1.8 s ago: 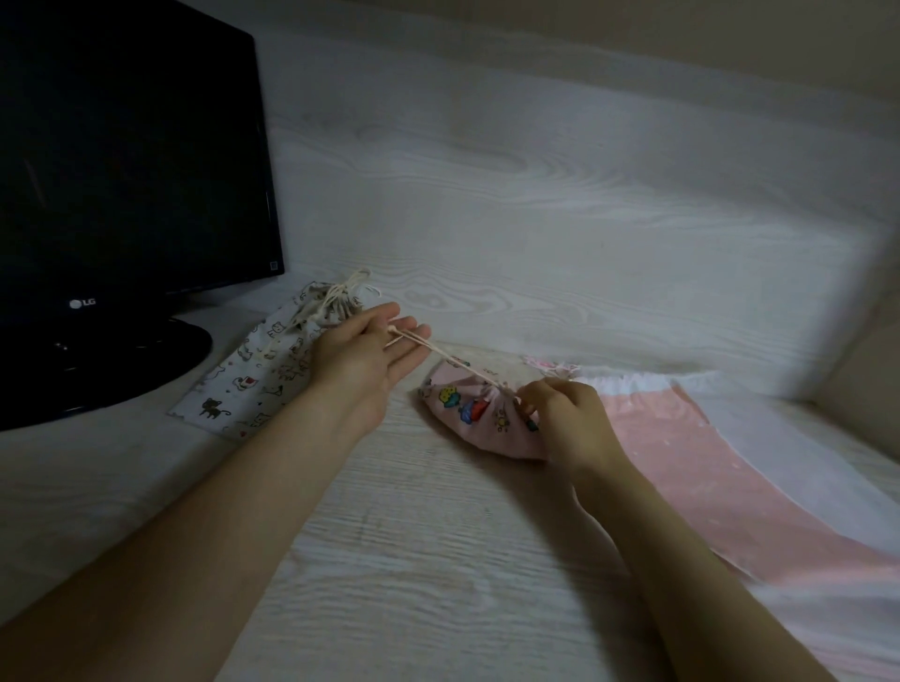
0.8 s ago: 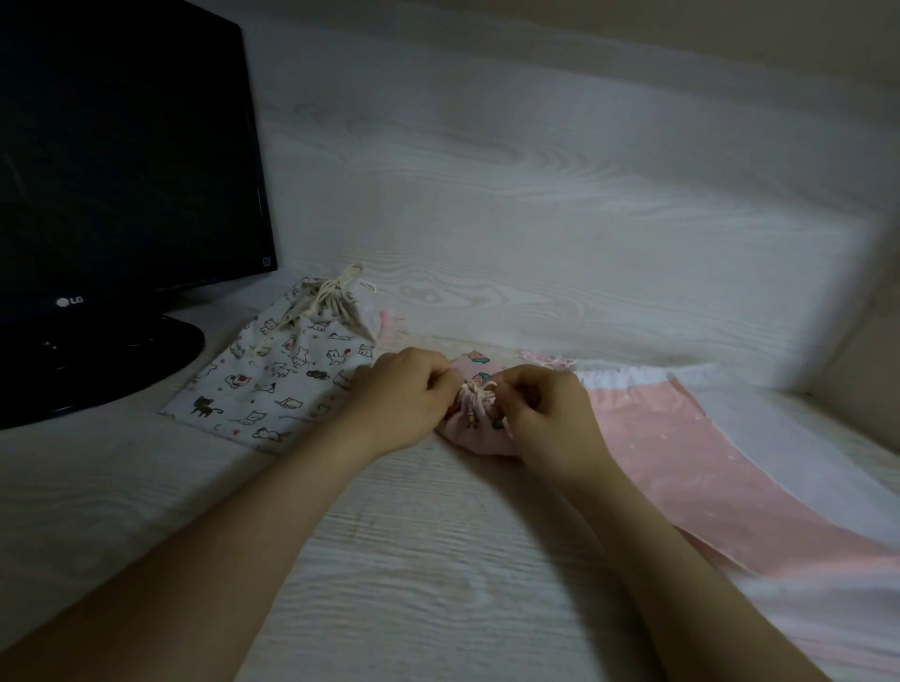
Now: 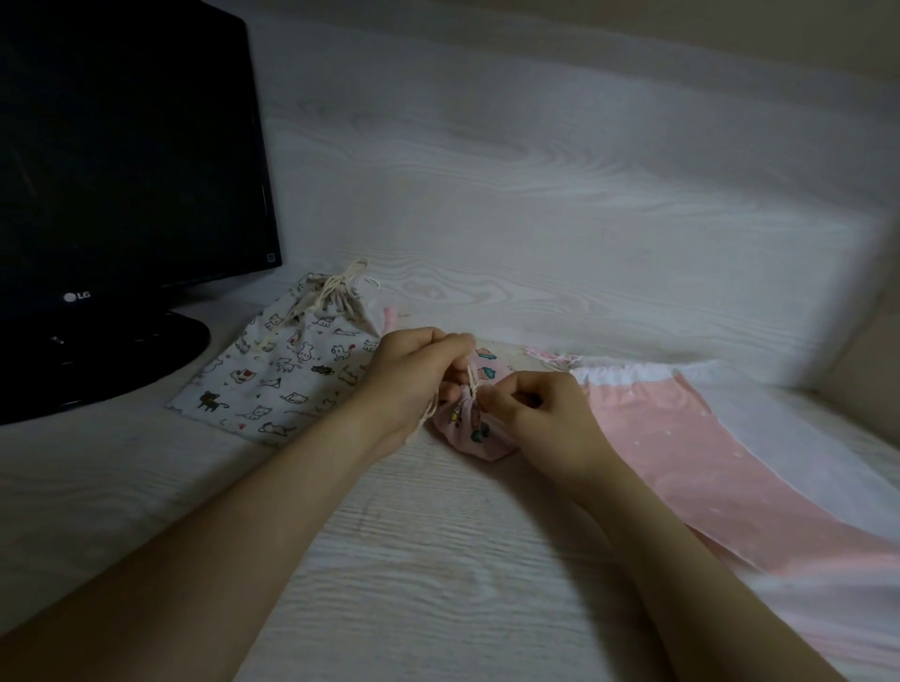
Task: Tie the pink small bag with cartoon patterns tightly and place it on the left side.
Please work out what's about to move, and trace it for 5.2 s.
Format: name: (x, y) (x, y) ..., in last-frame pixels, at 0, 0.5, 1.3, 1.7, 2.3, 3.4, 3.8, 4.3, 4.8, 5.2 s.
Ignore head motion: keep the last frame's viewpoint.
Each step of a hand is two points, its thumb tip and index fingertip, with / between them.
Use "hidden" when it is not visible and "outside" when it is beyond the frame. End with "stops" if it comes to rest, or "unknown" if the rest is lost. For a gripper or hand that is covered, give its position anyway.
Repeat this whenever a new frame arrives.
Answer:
pink cartoon-print drawstring bag: (475, 415) (475, 418) (482, 418) (485, 420) (493, 422) (478, 426) (486, 426) (488, 423) (480, 417) (484, 415)
left hand: (472, 342)/(461, 365) (467, 361)/(468, 391) (480, 383)/(473, 398) (485, 395)/(494, 404) (488, 424)/(482, 444) (475, 389)/(482, 401) (490, 412)/(495, 406) (479, 408)/(474, 385) (477, 389)/(479, 376) (457, 383)/(480, 387)
right hand: (485, 386)/(491, 416) (473, 405)/(480, 434) (490, 397)/(491, 407) (507, 386)/(505, 399) (516, 378)/(515, 371) (481, 409)/(484, 388) (494, 399)/(484, 390) (480, 400)/(480, 399) (493, 403)/(486, 419) (497, 399)/(492, 405)

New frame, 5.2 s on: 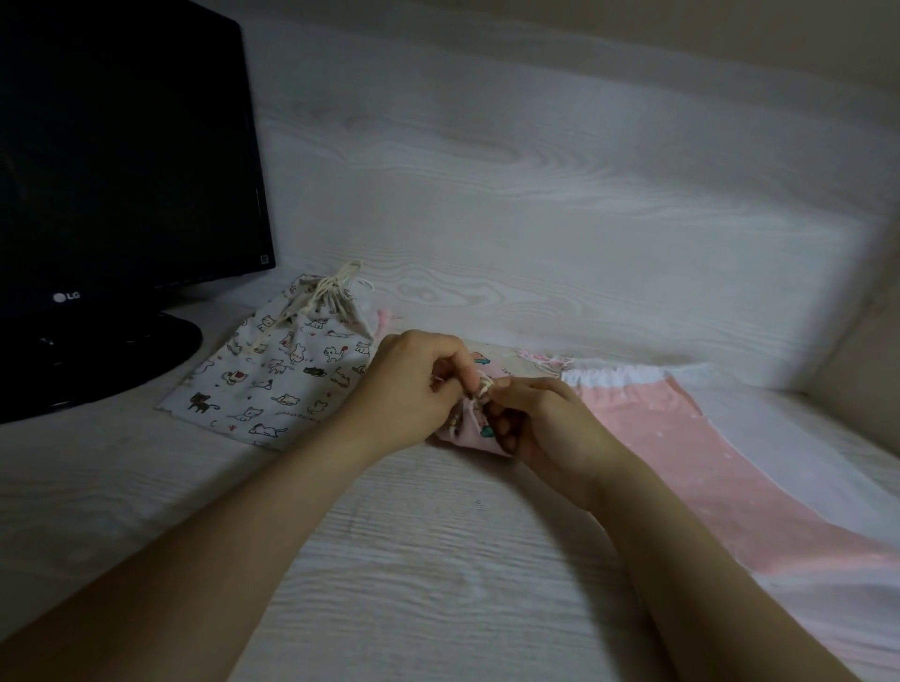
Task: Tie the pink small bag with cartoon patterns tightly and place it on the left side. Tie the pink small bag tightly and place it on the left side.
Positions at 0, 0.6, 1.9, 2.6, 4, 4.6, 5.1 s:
pink cartoon-print drawstring bag: (475, 416) (480, 421) (469, 409) (481, 387) (324, 375) (303, 414) (288, 377)
left hand: (449, 384)/(471, 388) (476, 389)/(469, 401) (422, 371)/(394, 391) (459, 376)/(443, 339) (263, 287)/(264, 304) (313, 349)/(318, 319) (367, 342)/(378, 326)
right hand: (489, 400)/(483, 406) (491, 394)/(481, 411) (499, 397)/(489, 395) (518, 349)/(510, 359) (327, 333)/(346, 263) (320, 353)/(322, 315) (398, 323)/(400, 313)

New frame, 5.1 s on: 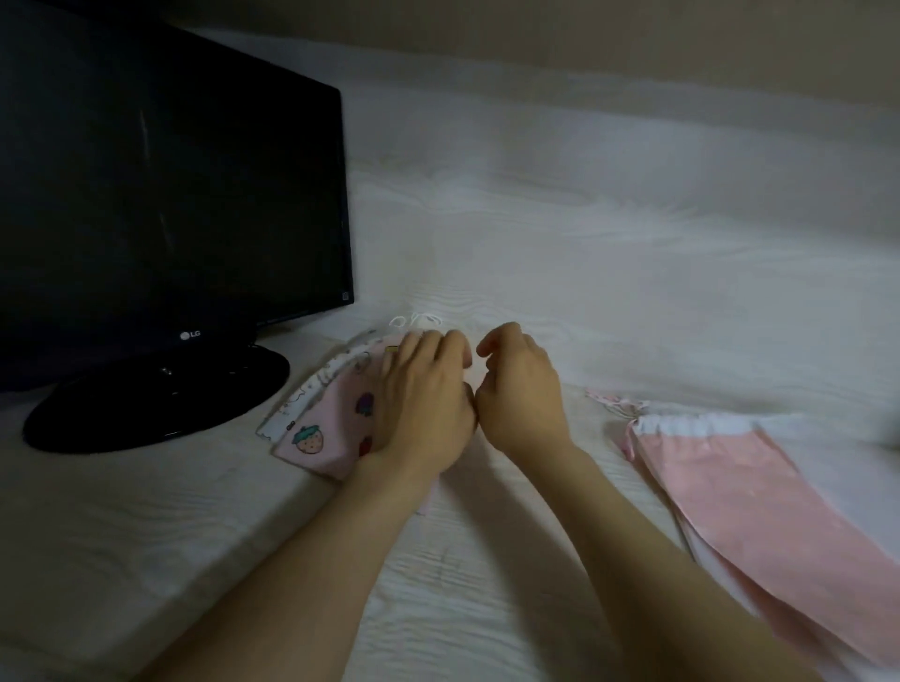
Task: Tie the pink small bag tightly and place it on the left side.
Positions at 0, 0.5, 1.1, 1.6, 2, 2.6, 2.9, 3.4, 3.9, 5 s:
plain pink drawstring bag with white top: (759, 520) (759, 520) (716, 489) (538, 400) (547, 402) (536, 405) (533, 404) (530, 400) (552, 416) (528, 416)
left hand: (451, 385)/(462, 370) (569, 482)/(574, 477) (545, 451)/(557, 404) (477, 421)/(510, 368) (527, 433)/(557, 408) (478, 428)/(501, 403) (505, 404)/(482, 379) (467, 391)/(467, 382) (480, 389)/(488, 388) (475, 350)/(463, 381)
right hand: (485, 370)/(483, 357) (640, 463)/(648, 418) (625, 424)/(614, 401) (595, 426)/(585, 423) (588, 404)/(619, 352) (661, 407)/(640, 415) (688, 399)/(671, 417) (661, 384)/(671, 394) (725, 414)/(737, 416) (695, 437)/(694, 401)

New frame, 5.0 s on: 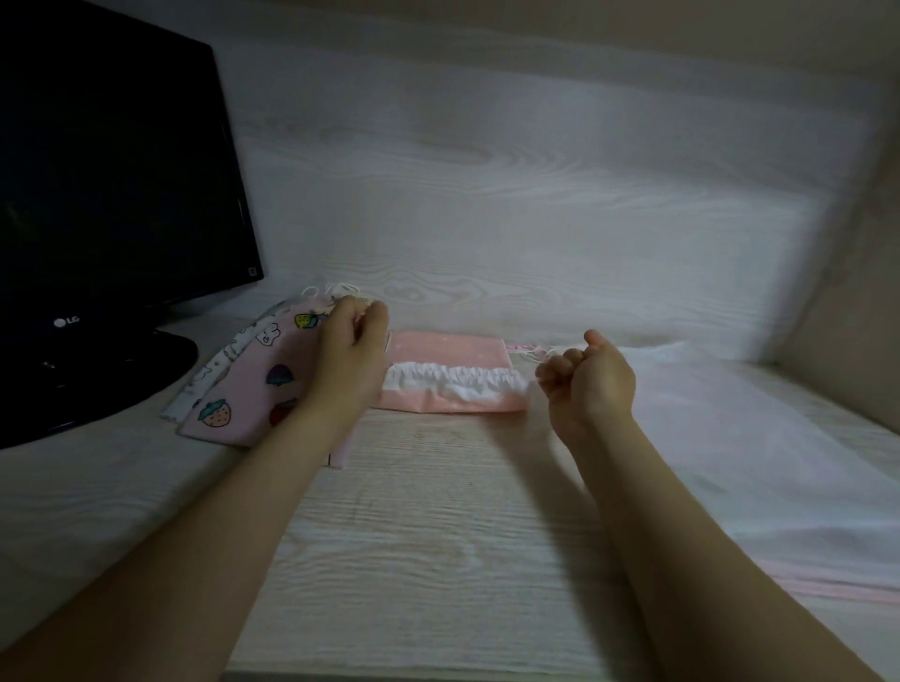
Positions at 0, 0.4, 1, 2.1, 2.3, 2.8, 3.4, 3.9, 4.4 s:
plain pink drawstring bag with white top: (450, 371) (457, 374) (454, 368) (457, 385) (460, 391) (474, 415) (470, 418) (469, 426) (449, 420)
left hand: (377, 307)/(368, 339) (382, 351)/(393, 341) (383, 328)/(360, 352) (422, 349)/(432, 351) (454, 355)/(453, 338) (460, 387)/(469, 313) (463, 378)/(468, 389) (464, 386)/(463, 412) (450, 372)/(449, 390)
right hand: (583, 367)/(582, 335) (565, 373)/(549, 342) (571, 373)/(556, 346) (502, 368)/(484, 353) (488, 363)/(468, 356) (468, 361)/(459, 374) (505, 372)/(493, 380) (497, 347)/(480, 327) (445, 385)/(442, 372)

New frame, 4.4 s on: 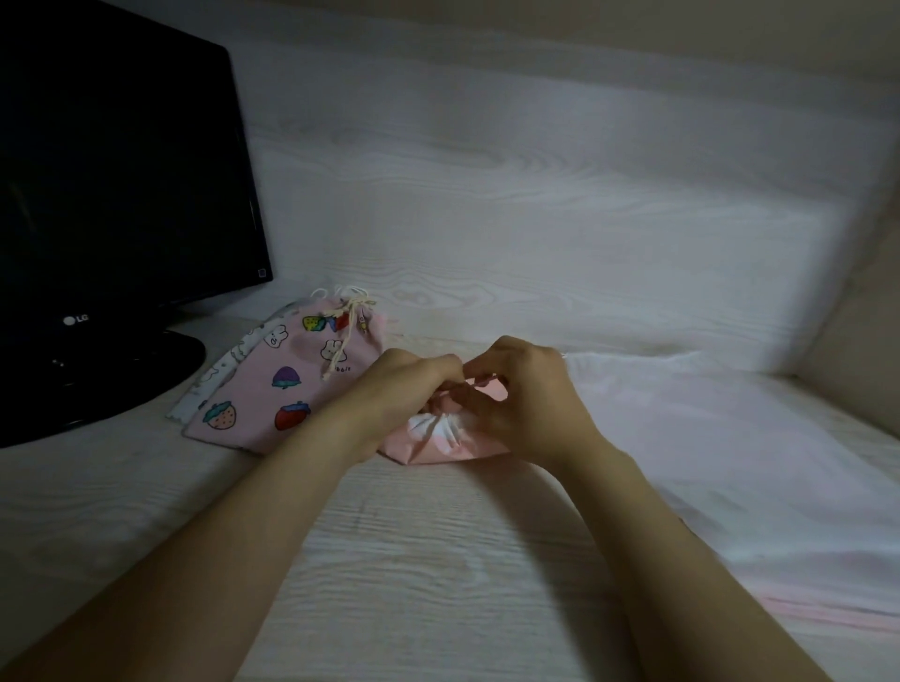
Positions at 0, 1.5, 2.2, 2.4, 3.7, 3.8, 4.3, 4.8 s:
plain pink drawstring bag with white top: (457, 427) (449, 391) (464, 388) (468, 386) (481, 437) (476, 433) (475, 442) (476, 449)
left hand: (459, 379)/(457, 398) (408, 297)/(400, 323) (451, 399)/(451, 387) (433, 393)/(449, 383) (430, 344)/(422, 382) (432, 338)/(434, 373) (434, 362)/(438, 376) (463, 368)/(454, 379)
right hand: (454, 391)/(451, 379) (491, 364)/(482, 376) (490, 384)/(482, 392) (490, 387)/(496, 408) (471, 390)/(486, 417) (465, 395)/(477, 416) (463, 371)/(462, 391) (465, 368)/(468, 377)

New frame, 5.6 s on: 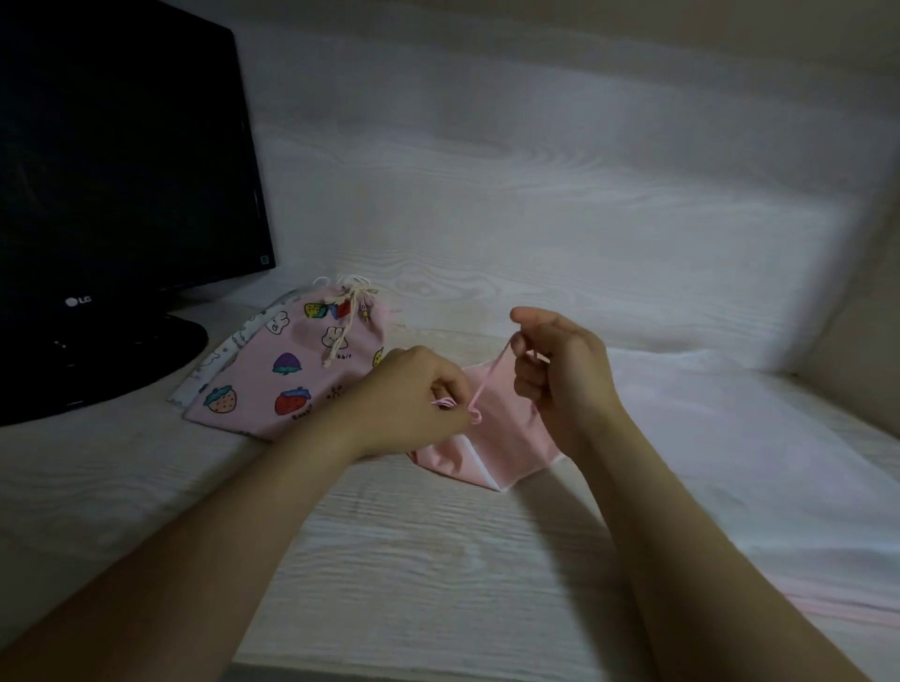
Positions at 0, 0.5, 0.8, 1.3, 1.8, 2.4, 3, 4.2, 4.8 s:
plain pink drawstring bag with white top: (492, 430) (472, 421) (465, 427) (466, 422) (480, 413) (491, 414) (484, 414) (479, 408) (475, 403)
left hand: (473, 416)/(469, 424) (456, 381)/(464, 389) (454, 376)/(460, 384) (446, 399)/(454, 391) (441, 376)/(458, 365) (472, 380)/(469, 373) (388, 279)/(373, 315) (418, 372)/(412, 377) (407, 376)/(414, 378)
right hand: (530, 340)/(512, 320) (492, 363)/(484, 339) (443, 399)/(453, 372) (468, 389)/(453, 392) (480, 384)/(461, 382) (478, 372)/(466, 374) (473, 371)/(468, 373) (496, 376)/(510, 394) (431, 424)/(478, 427)

